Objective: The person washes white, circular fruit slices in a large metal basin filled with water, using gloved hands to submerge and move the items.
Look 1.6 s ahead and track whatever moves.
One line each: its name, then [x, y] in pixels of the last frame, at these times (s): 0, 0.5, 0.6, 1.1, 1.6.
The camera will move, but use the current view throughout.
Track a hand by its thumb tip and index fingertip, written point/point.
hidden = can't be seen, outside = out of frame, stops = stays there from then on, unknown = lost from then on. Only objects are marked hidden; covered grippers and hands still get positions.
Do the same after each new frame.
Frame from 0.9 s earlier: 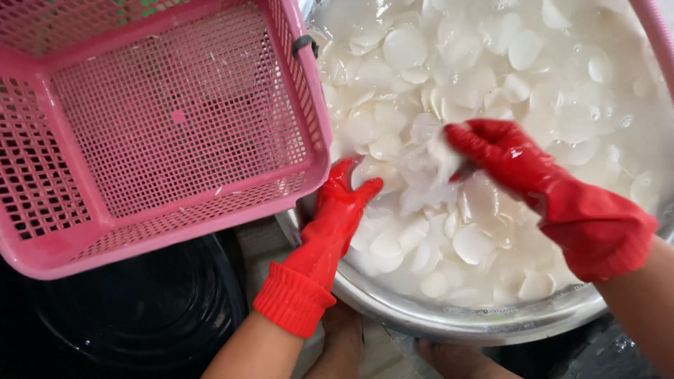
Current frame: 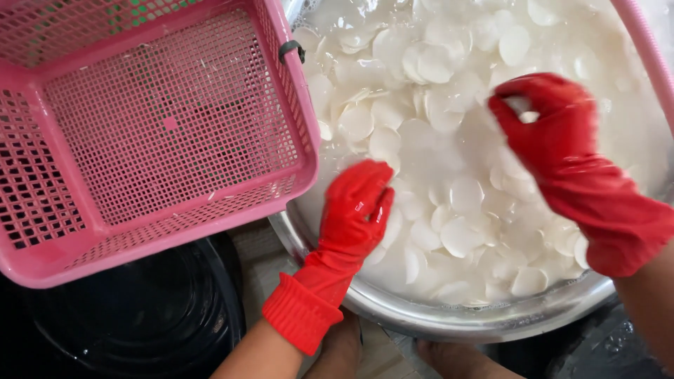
handful of white round slices: [522, 108] [442, 147] [467, 112] [525, 104] [563, 90]
left hand: [387, 189]/[388, 170] [384, 195]/[358, 175] [379, 188]/[357, 166] [378, 186]/[354, 172] [375, 185]/[347, 171]
right hand: [491, 105]/[492, 100] [423, 137]/[442, 121] [456, 119]/[459, 100] [525, 92]/[522, 73] [564, 74]/[578, 58]

